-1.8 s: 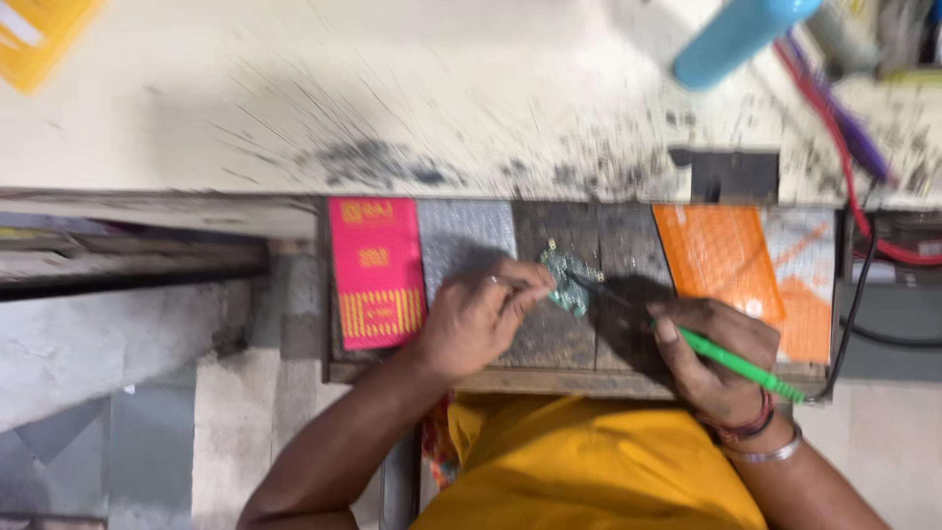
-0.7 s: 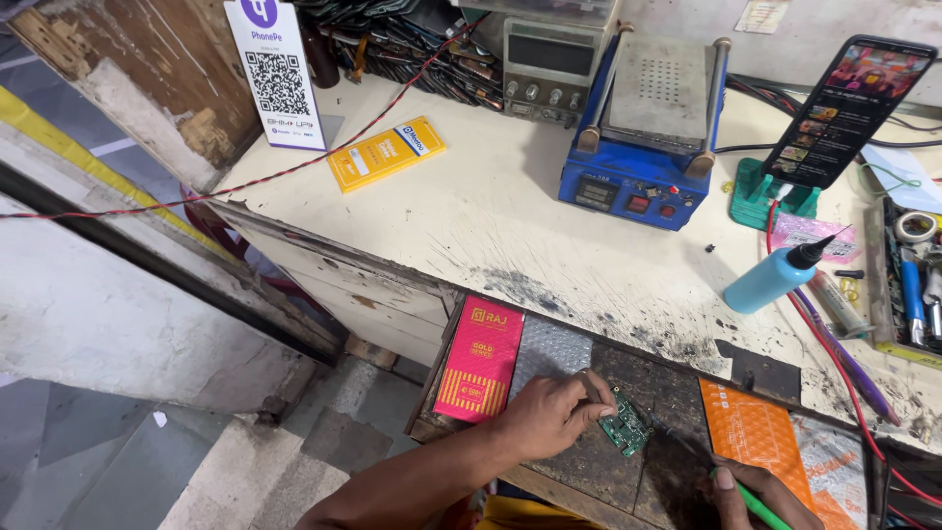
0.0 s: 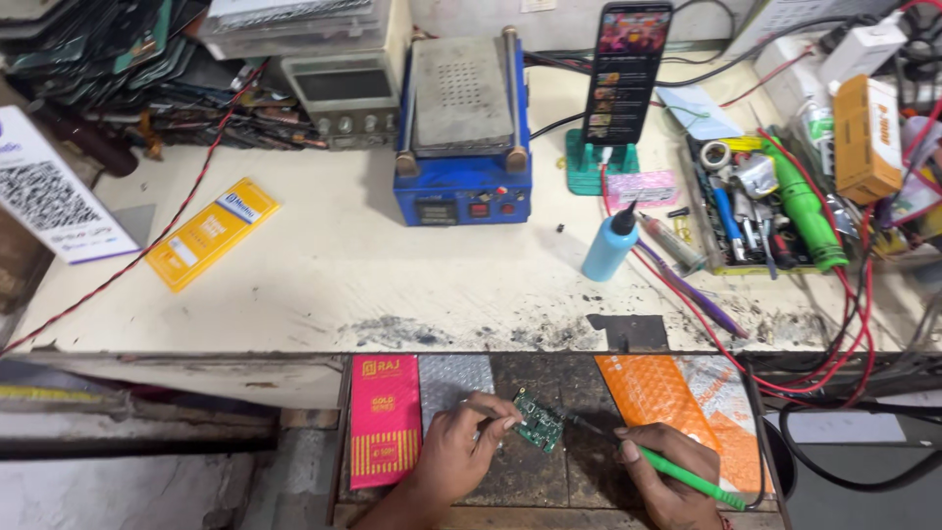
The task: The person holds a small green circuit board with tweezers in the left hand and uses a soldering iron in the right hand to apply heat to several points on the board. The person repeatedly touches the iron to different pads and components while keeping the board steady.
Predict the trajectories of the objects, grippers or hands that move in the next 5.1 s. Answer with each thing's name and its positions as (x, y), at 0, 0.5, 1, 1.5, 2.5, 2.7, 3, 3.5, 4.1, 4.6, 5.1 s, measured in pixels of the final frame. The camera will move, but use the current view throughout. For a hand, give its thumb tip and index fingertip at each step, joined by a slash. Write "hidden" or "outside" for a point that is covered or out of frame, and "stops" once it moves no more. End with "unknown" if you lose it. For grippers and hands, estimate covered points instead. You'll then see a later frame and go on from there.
green soldering iron: (656, 461) (646, 448) (660, 445) (654, 449) (670, 464) (669, 461) (668, 457) (656, 453) (659, 484) stops
metal tweezers: (492, 412) (476, 410) (470, 395) (440, 391) (487, 415) (478, 400) (484, 380) (481, 387) (485, 408) stops
left hand: (507, 419)/(501, 412) (500, 411)/(492, 411) (497, 396)/(490, 394) (478, 382)/(470, 394) (512, 414)/(502, 409) (507, 402)/(497, 392) (511, 390)/(501, 379) (508, 389)/(500, 385) (515, 402)/(507, 399) stops
right hand: (629, 444)/(627, 439) (625, 431)/(626, 427) (638, 428)/(635, 424) (633, 435)/(629, 432) (637, 438)/(642, 439) (639, 436)/(644, 437) (638, 433)/(646, 434) (633, 432)/(642, 436) (635, 461)/(644, 464) stops

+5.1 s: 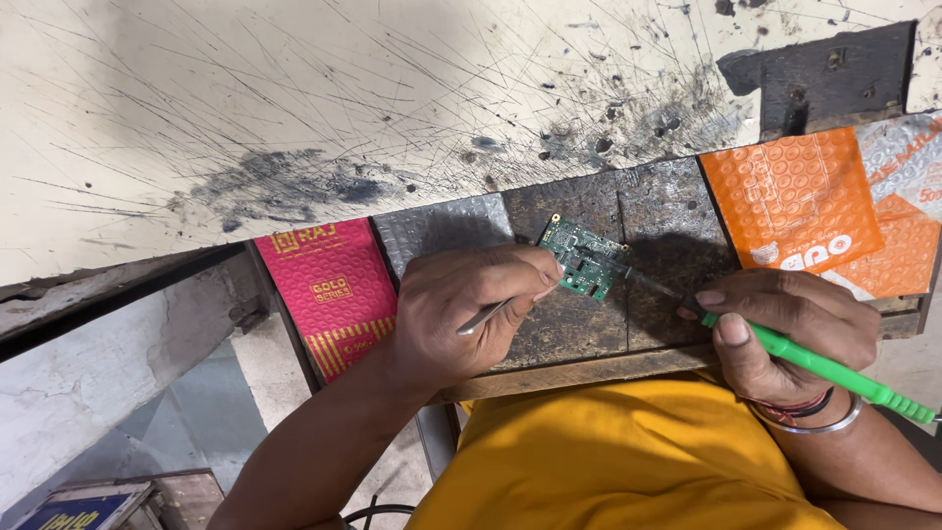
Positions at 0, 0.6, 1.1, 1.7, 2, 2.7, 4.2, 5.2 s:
green soldering iron: (760, 337) (759, 337) (746, 342) (743, 339) (742, 341) (740, 344) (740, 344) (752, 335)
left hand: (549, 277)/(538, 279) (549, 280)/(538, 286) (541, 283)/(526, 289) (542, 288)/(524, 293) (542, 297)/(526, 296) (548, 293)/(530, 299) (547, 295)/(529, 297) (553, 286)/(541, 287)
right hand: (727, 309)/(726, 299) (725, 306)/(726, 301) (714, 312)/(712, 309) (711, 309)/(710, 306) (709, 307)/(713, 308) (705, 313)/(710, 313) (706, 312)/(710, 310) (719, 305)/(721, 303)

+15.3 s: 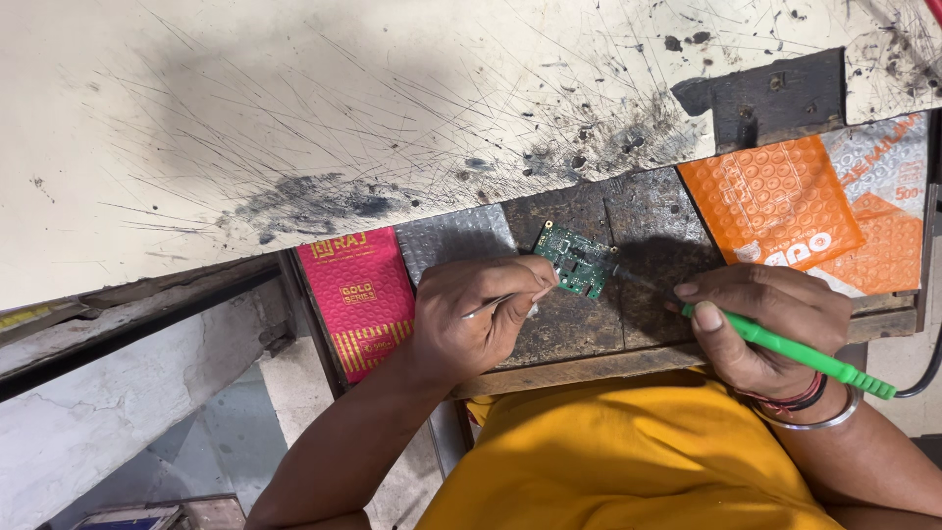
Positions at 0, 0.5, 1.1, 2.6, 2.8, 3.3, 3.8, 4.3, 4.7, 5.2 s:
green soldering iron: (733, 324) (732, 322) (731, 323) (729, 319) (727, 322) (730, 316) (728, 314) (723, 318) (759, 306) (746, 296)
metal tweezers: (500, 300) (499, 299) (499, 298) (497, 295) (497, 295) (496, 295) (496, 293) (493, 292) (490, 285) (483, 264)
left hand: (543, 281)/(532, 282) (541, 280)/(530, 282) (541, 280)/(530, 281) (538, 277)/(527, 278) (538, 277)/(527, 278) (540, 278)/(525, 276) (538, 278)/(526, 276) (537, 279)/(525, 276) (530, 272)/(518, 270) (521, 254)/(511, 251)
right hand: (698, 296)/(706, 299) (697, 297)/(703, 299) (695, 294)/(702, 299) (693, 290)/(701, 293) (691, 294)/(699, 300) (697, 285)/(701, 291) (695, 285)/(700, 292) (689, 288)/(696, 295) (735, 280)/(731, 280) (723, 266)/(712, 263)

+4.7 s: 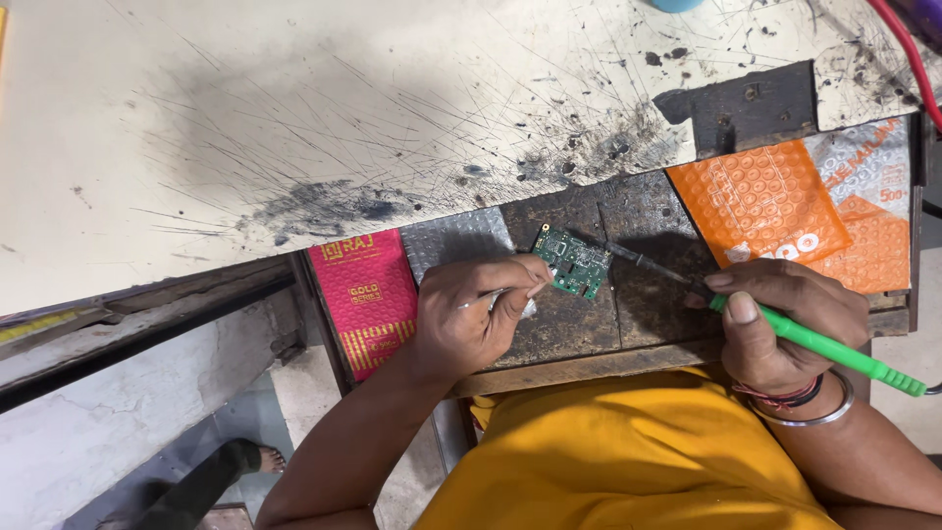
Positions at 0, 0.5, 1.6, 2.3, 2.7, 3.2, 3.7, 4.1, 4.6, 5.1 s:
green soldering iron: (760, 314) (747, 304) (763, 280) (761, 277) (762, 276) (768, 289) (762, 316) (752, 322) (750, 319) (750, 313)
metal tweezers: (497, 293) (490, 273) (490, 266) (489, 262) (496, 259) (504, 265) (507, 283) stops
left hand: (535, 281)/(523, 279) (526, 264)/(517, 261) (527, 258)/(515, 252) (528, 257)/(516, 249) (529, 254)/(519, 246) (533, 258)/(527, 253) (542, 271)/(533, 270) stops
right hand: (735, 289)/(732, 289) (723, 275)/(713, 272) (736, 255)/(723, 249) (736, 252)/(723, 247) (733, 251)/(723, 243) (739, 262)/(728, 258) (732, 289)/(731, 284) (716, 296)/(726, 297) (712, 291)/(722, 296) (712, 279)/(715, 286)

